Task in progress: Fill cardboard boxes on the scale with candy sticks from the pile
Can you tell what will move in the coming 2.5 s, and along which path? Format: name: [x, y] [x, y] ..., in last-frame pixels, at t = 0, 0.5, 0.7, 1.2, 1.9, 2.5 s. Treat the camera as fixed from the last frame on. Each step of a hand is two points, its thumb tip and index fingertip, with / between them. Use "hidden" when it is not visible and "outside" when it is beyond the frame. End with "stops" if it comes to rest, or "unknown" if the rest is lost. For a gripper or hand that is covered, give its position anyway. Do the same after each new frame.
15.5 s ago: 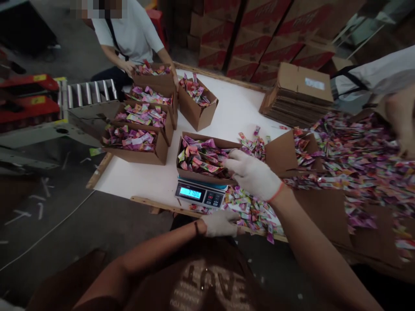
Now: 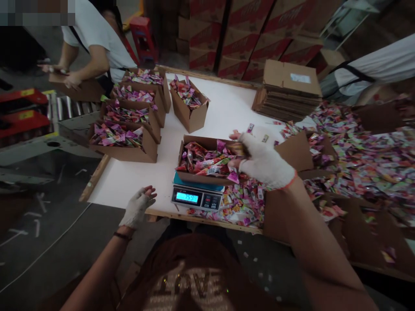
left hand: [152, 190]/[150, 188] [154, 211]/[150, 208] [157, 207]/[153, 206] [160, 208]/[157, 205] [164, 208]/[160, 205] [158, 209]/[155, 207]
right hand: [233, 157]/[232, 140] [233, 214]/[228, 210] [245, 208]/[241, 208] [252, 176]/[250, 168] [267, 166]/[264, 165] [256, 212]/[251, 210]

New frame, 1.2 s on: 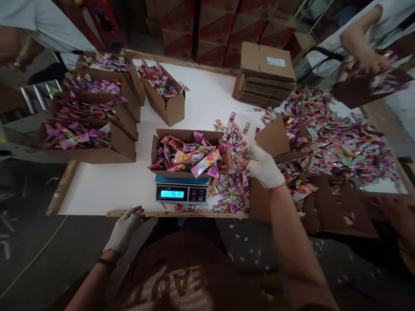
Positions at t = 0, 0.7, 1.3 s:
right hand: [234, 167]/[232, 158] [246, 155]/[244, 155] [242, 200]/[238, 199]

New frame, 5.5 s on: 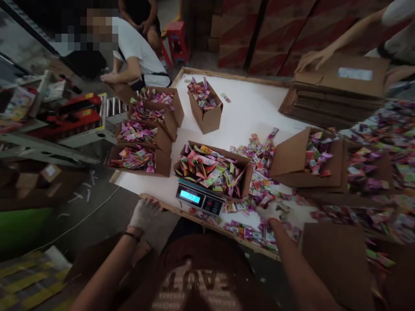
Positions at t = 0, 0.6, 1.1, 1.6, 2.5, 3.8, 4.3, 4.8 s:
handful of candy sticks: hidden [293, 201] [209, 166] [261, 172] hidden hidden hidden hidden
left hand: [149, 194]/[154, 194] [137, 158]/[141, 159] [135, 159]/[140, 163] [160, 201]/[161, 203] [158, 200]/[158, 199] [159, 153]/[159, 153] [191, 156]/[191, 154] [190, 154]/[189, 159]

